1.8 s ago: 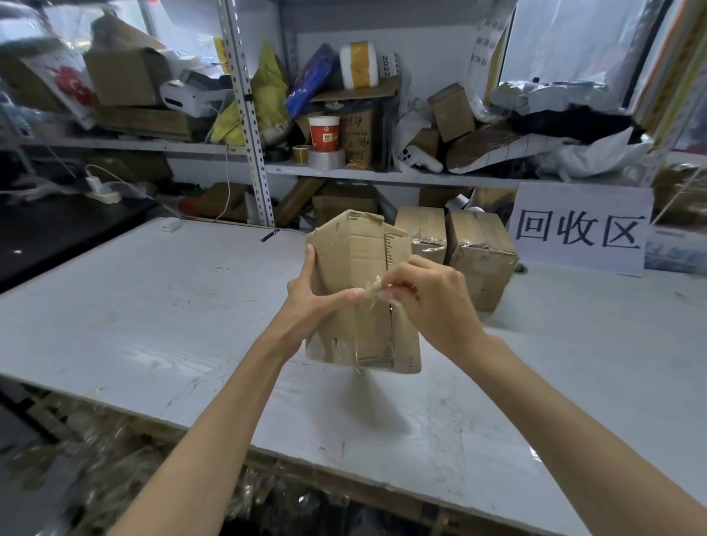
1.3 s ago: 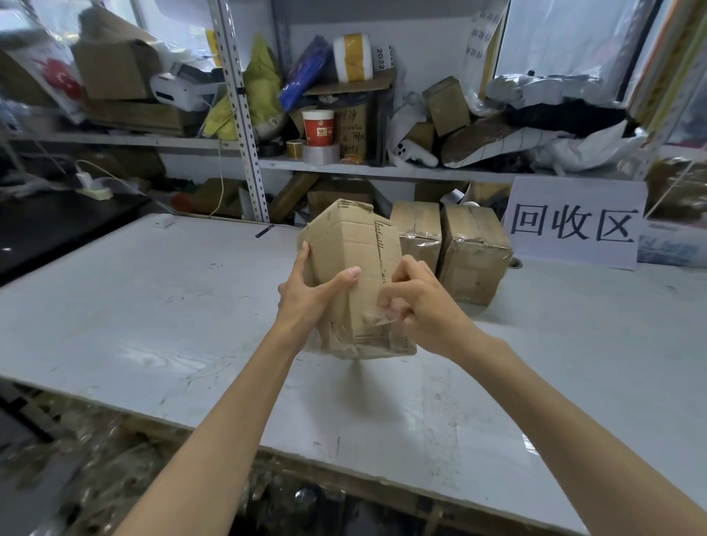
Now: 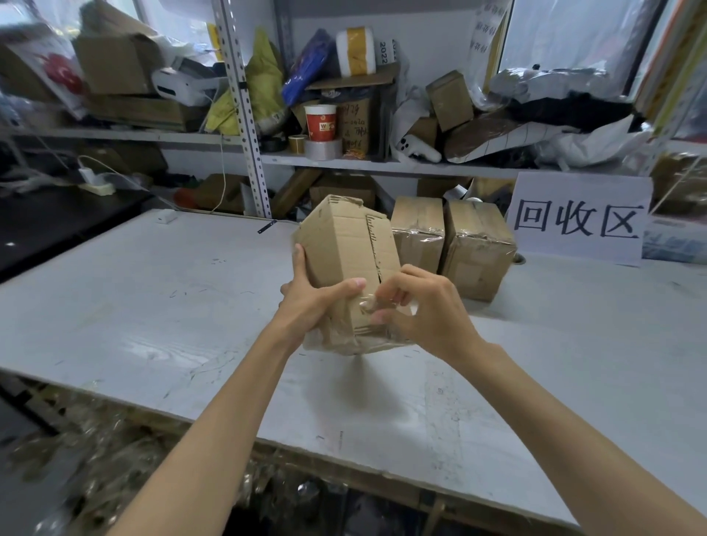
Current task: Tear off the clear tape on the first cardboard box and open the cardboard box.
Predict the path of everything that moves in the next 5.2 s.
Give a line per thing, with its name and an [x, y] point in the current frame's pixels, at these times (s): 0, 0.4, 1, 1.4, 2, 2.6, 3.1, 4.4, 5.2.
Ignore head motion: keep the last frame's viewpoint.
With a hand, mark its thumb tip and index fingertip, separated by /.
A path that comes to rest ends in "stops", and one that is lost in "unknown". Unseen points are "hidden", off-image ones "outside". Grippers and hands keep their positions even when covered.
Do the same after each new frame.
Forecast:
brown cardboard box: [348, 274] [339, 276] [352, 272] [358, 271] [356, 270] [359, 323] [360, 321] [364, 228] [370, 303]
clear tape strip: [370, 304] [385, 317] [379, 305] [391, 320] [394, 329] [388, 327] [389, 330] [422, 276] [410, 304]
left hand: [367, 281]/[306, 238] [356, 267]/[298, 242] [372, 273]/[309, 238] [380, 269]/[311, 238] [391, 269]/[314, 239] [355, 306]/[313, 280] [353, 316]/[330, 305] [358, 250]/[315, 222] [397, 280]/[385, 250]
right hand: [373, 315]/[382, 303] [403, 314]/[397, 319] [384, 313]/[389, 304] [402, 316]/[397, 318] [394, 329]/[401, 327] [395, 323]/[396, 317] [401, 323]/[402, 331] [432, 269]/[437, 268] [407, 300]/[408, 281]

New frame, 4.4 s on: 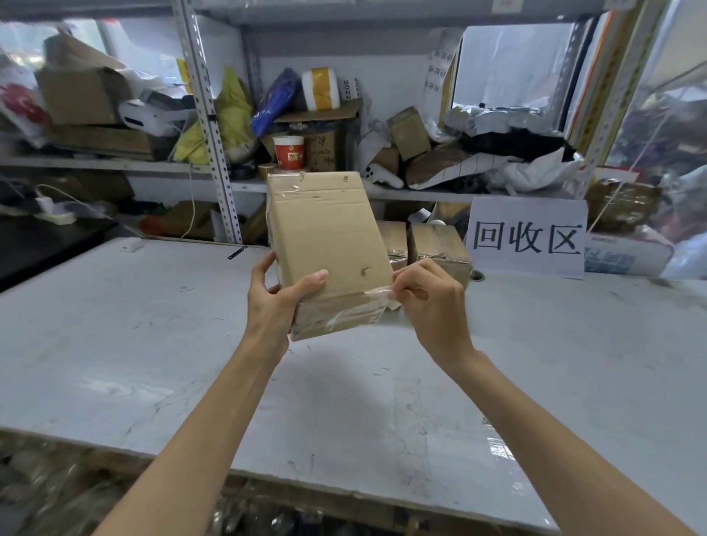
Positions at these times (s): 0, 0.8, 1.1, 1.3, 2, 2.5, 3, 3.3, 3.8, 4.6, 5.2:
brown cardboard box: [328, 253] [336, 324] [344, 324] [347, 326] [349, 329] [346, 329] [347, 329] [347, 330] [346, 329] [357, 305] [377, 305]
clear tape strip: [383, 296] [374, 323] [398, 329] [408, 329] [425, 332] [420, 338] [430, 346] [433, 355] [434, 369] [394, 283] [414, 300]
left hand: [321, 274]/[281, 249] [361, 301]/[349, 273] [383, 329]/[358, 293] [376, 331]/[359, 299] [377, 332]/[371, 300] [384, 329]/[362, 302] [385, 329]/[364, 303] [384, 328]/[364, 303] [381, 328]/[362, 301] [360, 324]/[345, 235] [380, 348]/[356, 247]
right hand: [392, 289]/[397, 288] [370, 320]/[371, 301] [404, 313]/[398, 300] [424, 332]/[409, 310] [430, 322]/[424, 325] [405, 321]/[411, 321] [434, 329]/[432, 334] [432, 332]/[437, 342] [434, 353]/[436, 352] [392, 259]/[399, 259] [434, 284]/[430, 277]

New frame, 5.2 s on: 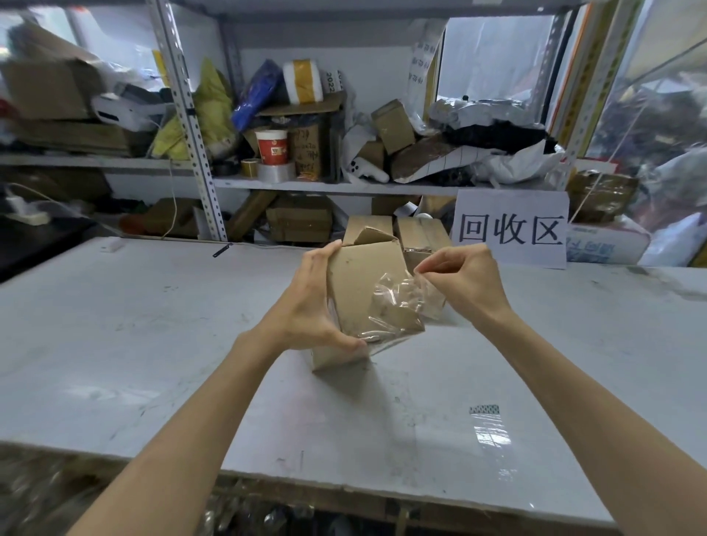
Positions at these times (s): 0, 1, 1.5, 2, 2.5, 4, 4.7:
brown cardboard box: [362, 301] [365, 297] [365, 299] [365, 298] [347, 303] [308, 312] [302, 313]
clear tape strip: [399, 294] [392, 290] [388, 286] [396, 293] [380, 290] [360, 296] [361, 289]
left hand: [366, 343]/[340, 242] [379, 333]/[340, 231] [377, 342]/[341, 235] [377, 345]/[344, 237] [345, 345]/[326, 242] [339, 330]/[283, 238] [342, 335]/[282, 242]
right hand: [418, 277]/[414, 271] [397, 285]/[399, 279] [385, 265]/[392, 257] [394, 284]/[389, 270] [372, 275]/[382, 260] [344, 313]/[345, 282] [337, 296]/[355, 267]

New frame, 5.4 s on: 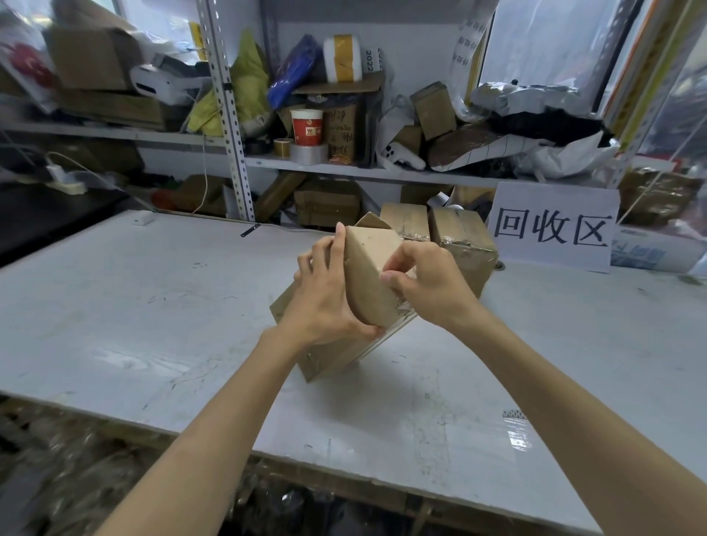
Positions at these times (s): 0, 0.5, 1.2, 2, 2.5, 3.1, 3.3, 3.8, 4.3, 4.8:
brown cardboard box: [348, 298] [350, 298] [354, 300] [362, 289] [368, 312] [375, 312] [377, 313] [376, 306] [374, 316] [368, 310]
clear tape strip: [398, 290] [401, 288] [409, 287] [427, 318] [427, 282] [431, 263] [423, 259] [434, 266] [413, 294] [404, 280]
left hand: [388, 330]/[341, 222] [369, 314]/[320, 221] [382, 310]/[349, 243] [388, 335]/[364, 260] [389, 312]/[349, 253] [402, 292]/[354, 246] [399, 288]/[354, 243] [382, 269]/[335, 239] [388, 284]/[329, 242] [377, 303]/[316, 252]
right hand: [380, 272]/[383, 273] [417, 281]/[409, 281] [415, 279]/[406, 268] [427, 292]/[427, 284] [443, 269]/[441, 265] [451, 268]/[449, 259] [429, 275]/[440, 231] [444, 273]/[447, 260] [414, 270]/[434, 256] [400, 291]/[406, 274]

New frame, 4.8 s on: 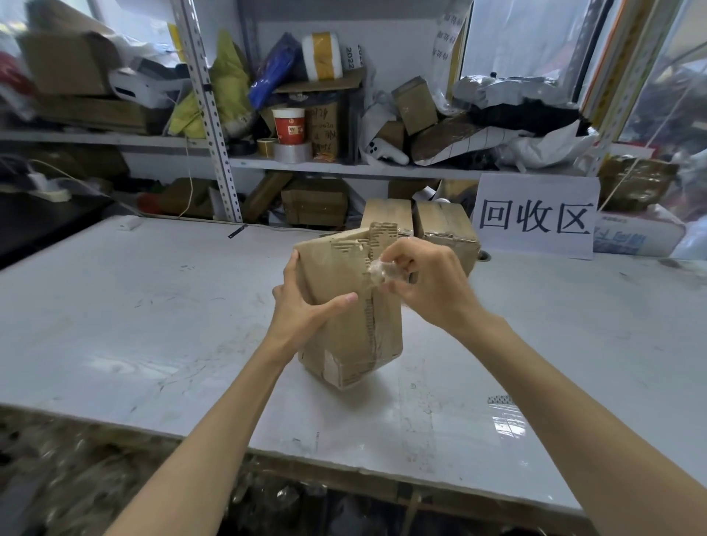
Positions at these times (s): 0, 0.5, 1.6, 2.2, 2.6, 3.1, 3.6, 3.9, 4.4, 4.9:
brown cardboard box: [350, 304] [348, 293] [336, 280] [332, 279] [319, 281] stops
clear tape strip: [383, 272] [378, 288] [372, 302] [382, 301] [371, 315] [377, 309] [368, 308] [369, 306] [356, 295] [378, 308]
left hand: [357, 296]/[298, 249] [351, 293]/[298, 250] [345, 285]/[294, 252] [349, 284]/[285, 256] [343, 281]/[275, 262] [341, 272]/[269, 257] [330, 277]/[280, 284] [342, 278]/[278, 286] [347, 274]/[266, 265] [345, 278]/[268, 274]
right hand: [379, 283]/[385, 266] [378, 287]/[380, 274] [373, 299]/[376, 293] [387, 307]/[368, 289] [362, 323]/[361, 314] [365, 313]/[371, 297] [370, 310]/[367, 298] [370, 308]/[367, 310] [376, 308]/[361, 309] [363, 309]/[359, 295]

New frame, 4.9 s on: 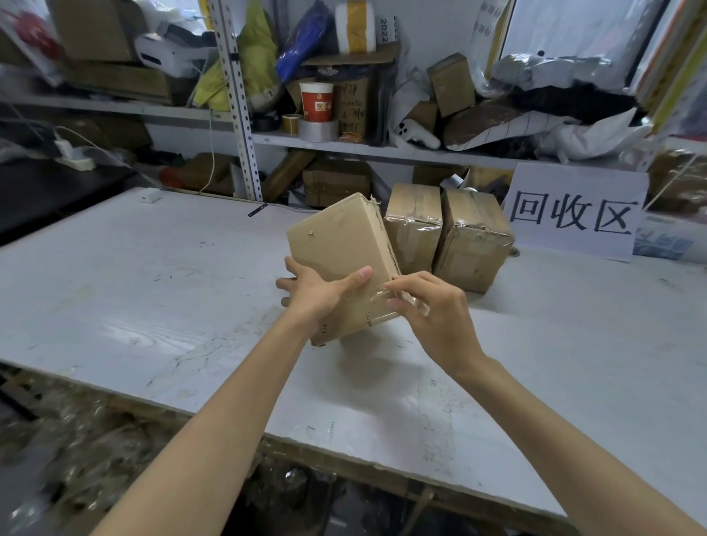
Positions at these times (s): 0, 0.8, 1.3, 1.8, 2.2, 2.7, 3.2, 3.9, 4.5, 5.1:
brown cardboard box: [342, 266] [354, 271] [362, 275] [366, 276] [364, 276] [362, 274] [356, 271] [345, 273] [345, 272] [356, 287]
clear tape strip: [404, 300] [413, 305] [415, 309] [423, 310] [429, 312] [422, 312] [421, 310] [403, 302] stops
left hand: [371, 265]/[290, 257] [367, 274]/[317, 264] [367, 275]/[323, 264] [362, 276]/[331, 264] [358, 276]/[331, 268] [352, 276]/[333, 273] [369, 298]/[323, 265] [360, 263]/[308, 259] [369, 273]/[314, 259] [383, 267]/[346, 227]
right hand: [389, 300]/[386, 285] [412, 307]/[404, 296] [416, 315]/[418, 308] [412, 307]/[419, 308] [413, 309]/[418, 301] [434, 304]/[430, 307] [410, 315]/[419, 308] [401, 289]/[413, 287] [391, 310]/[394, 285] [399, 312]/[405, 295]

